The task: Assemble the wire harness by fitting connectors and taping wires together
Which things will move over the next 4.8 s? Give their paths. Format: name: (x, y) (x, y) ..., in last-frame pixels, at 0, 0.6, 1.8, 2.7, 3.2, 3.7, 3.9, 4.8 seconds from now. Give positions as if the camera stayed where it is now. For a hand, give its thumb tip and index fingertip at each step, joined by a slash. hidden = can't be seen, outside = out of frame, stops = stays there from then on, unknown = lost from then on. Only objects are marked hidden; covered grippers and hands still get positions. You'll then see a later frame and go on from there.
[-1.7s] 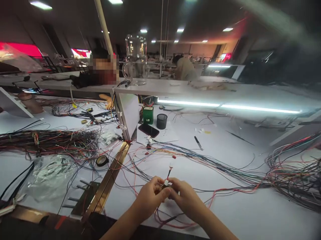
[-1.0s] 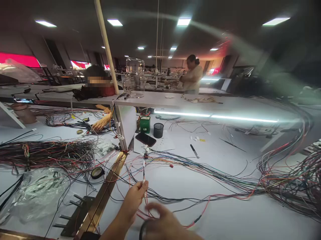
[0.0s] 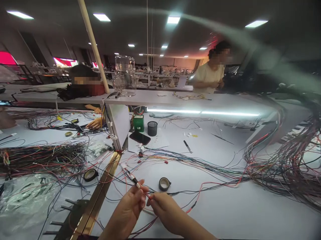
black electrical tape roll: (164, 184) (160, 184) (138, 192) (133, 190) (134, 193) (134, 203) (129, 216) (131, 207)
red and black wire harness with white connectors: (148, 196) (143, 195) (143, 199) (140, 197) (139, 194) (140, 203) (139, 199) (140, 192)
left hand: (141, 188)/(142, 184) (143, 192)/(143, 192) (148, 205)/(146, 189) (143, 200)/(146, 186) (140, 202)/(141, 196) (141, 209)/(143, 200) (137, 201)/(139, 196) (137, 194)/(140, 191)
right hand: (152, 202)/(148, 211) (165, 186)/(161, 178) (149, 199)/(150, 198) (149, 193)/(143, 192) (143, 194)/(144, 186) (145, 199)/(141, 183) (147, 198)/(140, 184) (147, 194)/(143, 188)

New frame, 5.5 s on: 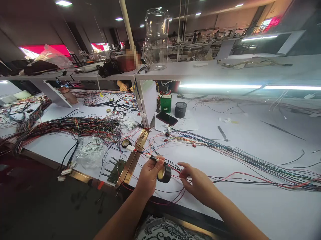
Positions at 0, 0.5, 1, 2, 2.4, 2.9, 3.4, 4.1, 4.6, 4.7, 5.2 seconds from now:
black electrical tape roll: (164, 173) (167, 178) (180, 167) (176, 177) (179, 183) (182, 177) (196, 170) (183, 174) (184, 178) (181, 179) (188, 170)
red and black wire harness with white connectors: (166, 162) (167, 166) (165, 172) (171, 164) (173, 166) (179, 171) (173, 162) (178, 163) (179, 160) (178, 161) (177, 166)
left hand: (161, 161)/(163, 159) (164, 164)/(167, 162) (166, 172)/(168, 170) (167, 162)/(169, 159) (174, 163)/(179, 163) (181, 173)/(188, 171) (170, 160)/(177, 162) (179, 164)/(184, 161) (182, 162)/(184, 168) (181, 162)/(183, 167) (177, 164)/(180, 168)
right hand: (185, 179)/(177, 166) (176, 177)/(164, 171) (180, 171)/(178, 167) (185, 174)/(180, 158) (183, 178)/(173, 176) (186, 171)/(185, 159) (194, 172)/(192, 164) (188, 174)/(190, 168) (185, 179)/(184, 169) (186, 182)/(181, 171) (188, 175)/(189, 171)

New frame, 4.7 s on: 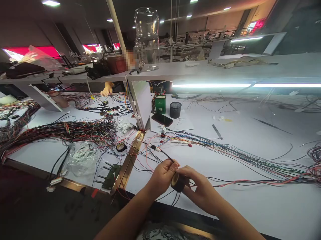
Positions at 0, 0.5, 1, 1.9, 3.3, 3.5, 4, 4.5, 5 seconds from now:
black electrical tape roll: (178, 181) (185, 171) (178, 178) hidden (203, 149) stops
red and black wire harness with white connectors: (175, 163) (173, 168) (170, 172) (166, 172) (189, 168) (190, 164) (182, 171) (180, 174) (175, 175)
left hand: (177, 164)/(180, 169) (174, 165)/(176, 169) (175, 176)/(177, 176) (172, 176)/(168, 172) (158, 170)/(157, 173) (145, 156)/(144, 160) (161, 166)/(165, 158) (179, 176)/(183, 167) (165, 179)/(168, 174)
right hand: (182, 185)/(178, 173) (185, 176)/(186, 172) (179, 182)/(174, 179) (169, 191)/(167, 198) (196, 175)/(194, 173) (198, 169)/(197, 169) (188, 176)/(186, 174) (243, 180)/(240, 175) (183, 178)/(179, 175)

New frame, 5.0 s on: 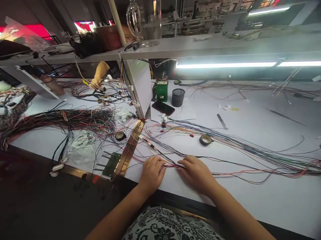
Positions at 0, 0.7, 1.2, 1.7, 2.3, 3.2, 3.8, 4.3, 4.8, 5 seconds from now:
red and black wire harness with white connectors: (174, 165) (175, 165) (174, 165) (174, 165) (174, 165) (172, 163) (172, 165) (181, 172) stops
bunch of thin black wires: (198, 157) (198, 157) (198, 157) (198, 157) (198, 157) (198, 157) (198, 157) (192, 153) stops
left hand: (164, 168)/(167, 164) (166, 159)/(169, 157) (172, 163)/(171, 165) (136, 138)/(138, 140) (169, 166)/(170, 166) (126, 134)/(128, 134) (118, 133)/(118, 127) (170, 157)/(173, 155) (175, 148)/(175, 148) (179, 147)/(179, 152)
right hand: (182, 168)/(179, 165) (180, 167)/(177, 162) (179, 167)/(175, 162) (179, 167)/(175, 164) (178, 167)/(176, 166) (178, 167)/(174, 167) (178, 166)/(175, 161) (196, 156)/(195, 156) stops

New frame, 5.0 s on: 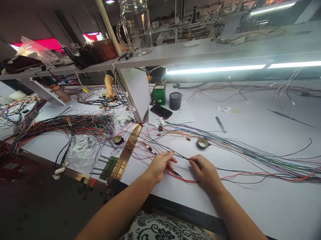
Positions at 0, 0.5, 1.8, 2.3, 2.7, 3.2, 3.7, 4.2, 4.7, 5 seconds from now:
bunch of thin black wires: (187, 159) (187, 160) (190, 159) (190, 159) (190, 158) (186, 163) (183, 162) (184, 162) (192, 154) (214, 149)
left hand: (173, 152)/(174, 156) (177, 157)/(175, 156) (182, 158)/(181, 159) (187, 163)/(186, 164) (186, 162)/(188, 162) (178, 159)/(180, 166) (181, 167)/(183, 165) (184, 161)/(183, 164) (155, 148)/(160, 156) (140, 155)/(153, 159)
right hand: (191, 161)/(189, 162) (192, 163)/(190, 160) (194, 163)/(189, 158) (195, 163)/(190, 159) (194, 163)/(190, 159) (191, 167)/(187, 163) (188, 162)/(187, 163) (189, 160)/(189, 163) (195, 157)/(196, 160) (210, 146)/(211, 151)

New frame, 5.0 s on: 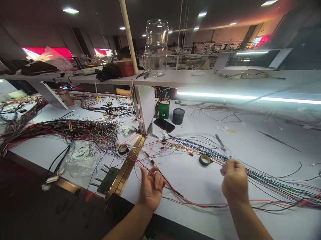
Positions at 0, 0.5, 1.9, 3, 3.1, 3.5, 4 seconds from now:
red and black wire harness with white connectors: (177, 194) (177, 194) (177, 194) (177, 194) (177, 194) (169, 187) (177, 186)
bunch of thin black wires: (220, 165) (186, 176) (175, 175) hidden hidden (164, 184) (155, 179)
left hand: (147, 166)/(159, 171) (181, 175)/(180, 168) (165, 157)/(166, 161) unknown
right hand: (216, 162)/(216, 167) (190, 179)/(192, 182) (183, 181)/(180, 163) (176, 150)/(174, 141) (178, 148)/(177, 138) (171, 207)/(164, 190) (180, 193)/(175, 180)

